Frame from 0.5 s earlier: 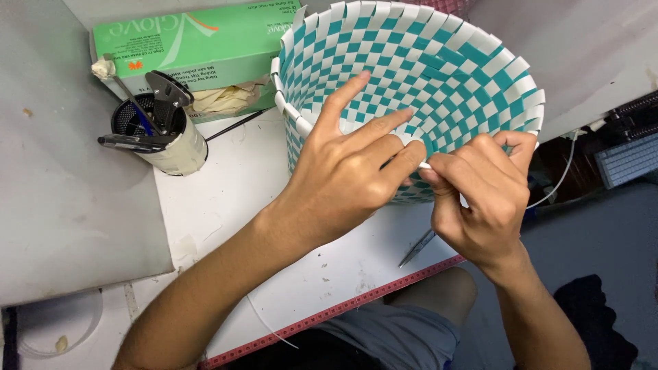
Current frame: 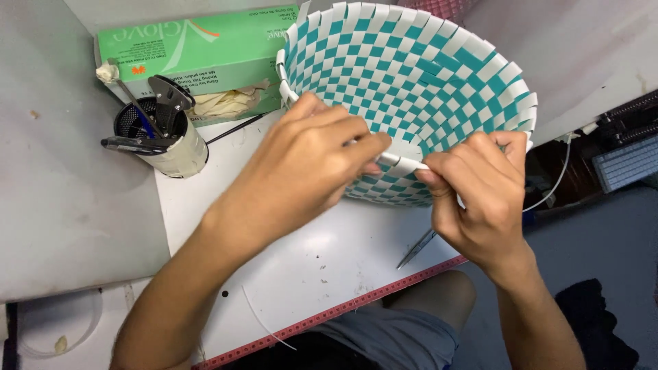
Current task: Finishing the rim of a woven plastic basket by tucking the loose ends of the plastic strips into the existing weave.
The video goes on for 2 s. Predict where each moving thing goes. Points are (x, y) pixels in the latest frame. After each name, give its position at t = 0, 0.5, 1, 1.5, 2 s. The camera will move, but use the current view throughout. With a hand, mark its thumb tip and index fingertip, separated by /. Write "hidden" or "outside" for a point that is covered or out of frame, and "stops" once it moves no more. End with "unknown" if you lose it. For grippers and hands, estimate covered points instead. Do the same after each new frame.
teal and white woven basket: (406, 103) (412, 106) (419, 113) (424, 119) (429, 125)
left hand: (371, 158)/(380, 150) (380, 154)/(376, 169) (373, 185)/(354, 183) (400, 187)/(377, 194) (370, 188)/(356, 198)
right hand: (426, 157)/(428, 175) (437, 170)/(435, 163) (420, 189)/(431, 203) (417, 198)/(433, 206) (388, 221)/(412, 198)

